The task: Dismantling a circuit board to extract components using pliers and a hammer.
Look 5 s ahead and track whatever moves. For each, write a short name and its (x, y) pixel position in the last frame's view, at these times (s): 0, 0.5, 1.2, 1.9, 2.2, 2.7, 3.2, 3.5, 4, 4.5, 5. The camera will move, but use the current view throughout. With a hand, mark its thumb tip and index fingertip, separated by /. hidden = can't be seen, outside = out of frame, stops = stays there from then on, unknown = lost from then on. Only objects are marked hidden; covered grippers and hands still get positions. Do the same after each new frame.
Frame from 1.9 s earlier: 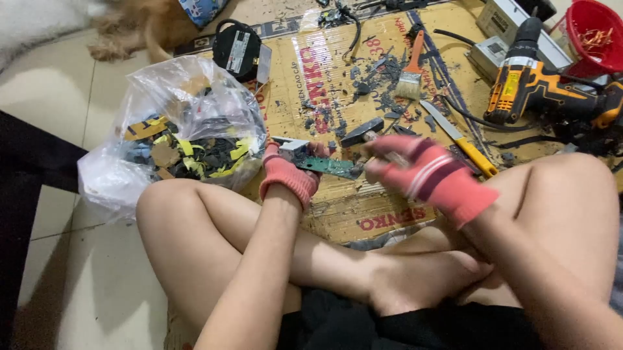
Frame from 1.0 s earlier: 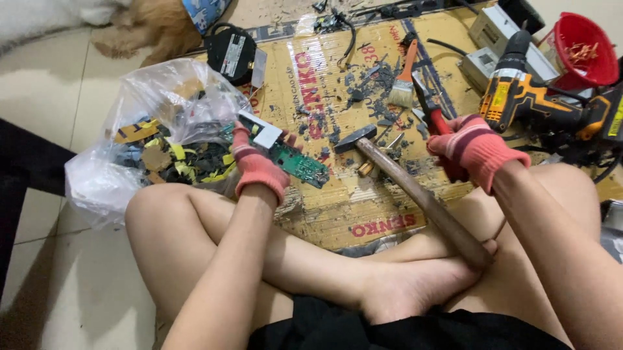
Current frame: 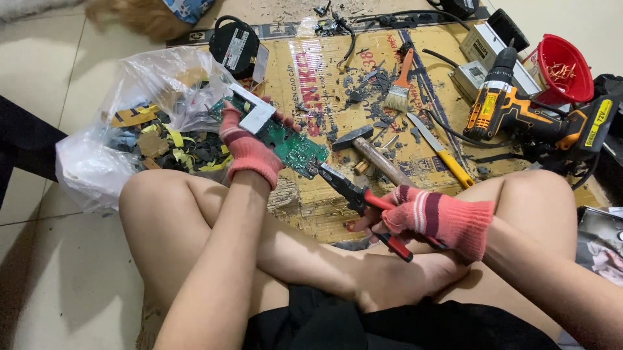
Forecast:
green circuit board with metal heat sink: (275, 134) (278, 127) (308, 113) (286, 138) (295, 138) (291, 124) (292, 113) (296, 103) (293, 126) (303, 123) (317, 78)
red and black handled pliers: (370, 202) (374, 205) (373, 194) (384, 172) (386, 176) (382, 188) (379, 198) (376, 198) (389, 166) (388, 169) (374, 183)
left hand: (225, 95)/(262, 94) (230, 86)/(274, 84) (301, 80)/(310, 91) (245, 96)/(269, 104) (251, 92)/(274, 104) (244, 89)/(271, 102) (261, 86)/(282, 96) (274, 75)/(273, 83) (252, 72)/(278, 83) (262, 74)/(293, 89) (312, 83)/(297, 51)
right hand: (383, 222)/(368, 215) (377, 231)/(366, 228) (373, 227)/(368, 217) (394, 191)/(394, 176) (402, 194)/(402, 183) (392, 210)/(388, 214) (405, 217)/(393, 208) (389, 236)/(367, 210) (393, 181)/(397, 173) (401, 179)/(403, 171) (368, 216)/(363, 214)

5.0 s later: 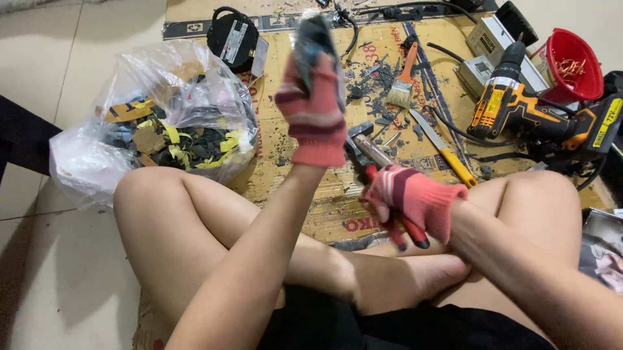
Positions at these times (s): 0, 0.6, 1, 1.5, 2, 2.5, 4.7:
green circuit board with metal heat sink: (319, 76) (292, 96) (303, 116) (303, 113) (350, 133) (281, 92) (317, 92)
red and black handled pliers: (378, 185) (396, 182) (386, 171) (380, 179) (386, 195) (390, 175) (359, 189)
left hand: (314, 81)/(299, 47) (271, 62)/(289, 69) (276, 74)/(302, 86) (273, 72)/(296, 89) (361, 108)/(353, 103) (247, 56)/(277, 58) (328, 80)/(323, 77)
right hand: (371, 218)/(366, 217) (401, 211)/(390, 188) (396, 192)/(397, 170) (387, 194)/(392, 178) (391, 185)/(386, 181) (398, 195)/(397, 164) (381, 229)/(368, 216)

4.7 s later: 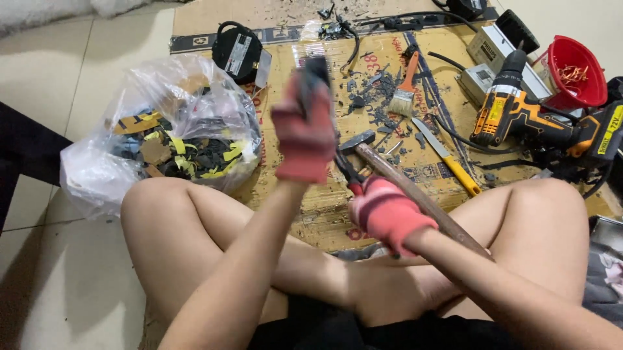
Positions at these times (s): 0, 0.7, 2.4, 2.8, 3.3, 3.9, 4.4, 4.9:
green circuit board with metal heat sink: (317, 97) (314, 104) (342, 121) (323, 133) (320, 144) (314, 150) (348, 167) (264, 141)
red and black handled pliers: (360, 192) (377, 192) (388, 205) (394, 224) (402, 213) (403, 200) (411, 202) (377, 190)
left hand: (328, 86)/(324, 83) (304, 70)/(316, 83) (346, 112)/(343, 112) (321, 106)/(319, 114) (297, 132)/(324, 118) (306, 130)/(333, 138) (311, 132)/(315, 134) (285, 124)/(270, 123)
right hand: (383, 232)/(369, 219) (370, 209)/(375, 204) (411, 256)/(398, 237) (399, 246)/(392, 237) (403, 237)/(404, 232) (389, 241)/(384, 226) (386, 225)/(373, 217) (363, 213)/(347, 207)

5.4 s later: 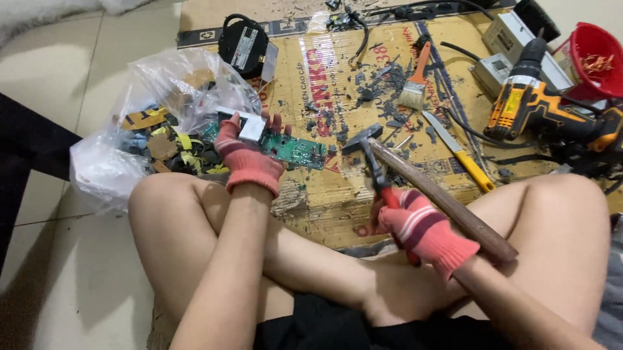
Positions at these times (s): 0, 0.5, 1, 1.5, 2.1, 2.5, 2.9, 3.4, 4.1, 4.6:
green circuit board with metal heat sink: (268, 141) (291, 134) (296, 116) (303, 106) (306, 125) (312, 144) (348, 177) (304, 128) (298, 123) (312, 147)
red and black handled pliers: (387, 192) (403, 177) (387, 185) (372, 177) (381, 192) (404, 180) (383, 182) (385, 191) (407, 156) (406, 140)
left hand: (237, 106)/(246, 112) (263, 97)/(272, 100) (297, 89)/(297, 86) (329, 84)/(302, 78) (326, 106)/(304, 105) (289, 110)/(302, 117) (348, 135)/(350, 145) (292, 108)/(298, 114) (263, 92)/(277, 94) (268, 110)/(282, 113)
right hand: (383, 223)/(369, 218) (403, 197)/(418, 196) (387, 211)/(393, 206) (369, 196)/(382, 193) (381, 215)/(388, 199) (410, 194)/(405, 165) (384, 169)/(385, 158) (394, 220)/(386, 202) (402, 151)/(391, 145) (390, 160)/(387, 148)

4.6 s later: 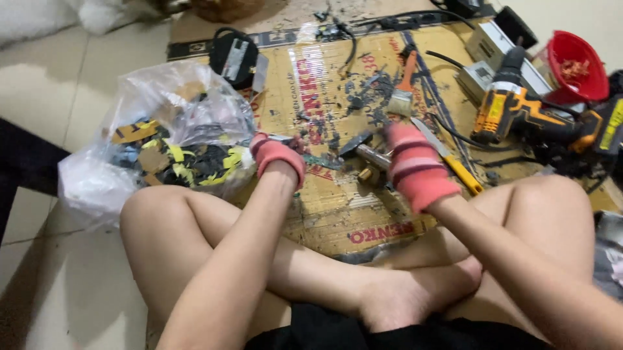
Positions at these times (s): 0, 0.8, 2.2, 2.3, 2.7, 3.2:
green circuit board with metal heat sink: (300, 153) (291, 132) (307, 131) (303, 132) (305, 143) (313, 126)
red and black handled pliers: (391, 144) (403, 158) (393, 179) (392, 179) (394, 175) (385, 198)
left hand: (255, 117)/(270, 120) (259, 110)/(276, 114) (292, 120)/(307, 122) (293, 122)/(307, 123) (284, 126)/(298, 128) (305, 101)/(317, 98)
right hand: (377, 164)/(373, 153) (412, 171)/(402, 142) (406, 208)/(391, 162) (404, 205)/(389, 162) (413, 192)/(391, 168) (392, 208)/(382, 204)

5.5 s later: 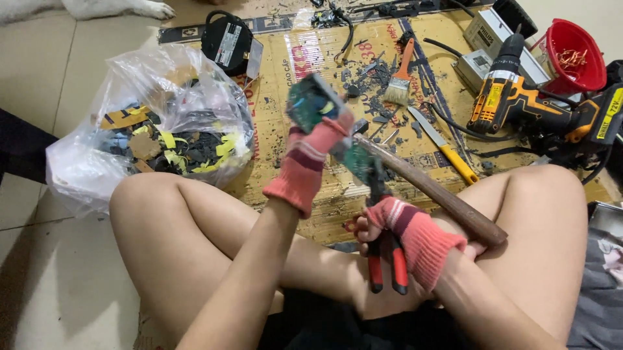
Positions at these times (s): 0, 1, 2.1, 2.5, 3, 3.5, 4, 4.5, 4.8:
green circuit board with metal heat sink: (333, 131) (345, 144) (340, 127) (347, 131) (366, 129) (353, 176) (340, 174) (336, 174) (342, 165)
red and black handled pliers: (384, 222) (409, 223) (402, 206) (414, 195) (430, 192) (425, 162) (425, 170) (408, 168) (395, 162)
left hand: (318, 94)/(326, 82) (340, 163)/(336, 182) (339, 132)/(349, 155) (332, 129)/(347, 169) (375, 199)/(352, 162) (341, 138)/(358, 151) (377, 158)/(365, 176) (376, 179)/(358, 158) (376, 163)/(350, 152)
right hand: (368, 228)/(364, 213) (399, 231)/(395, 217) (386, 215)/(384, 201) (399, 211)/(401, 190) (414, 206)/(418, 182) (431, 173)/(426, 146) (421, 190)/(424, 154) (410, 202)/(410, 175) (394, 202)/(391, 177)

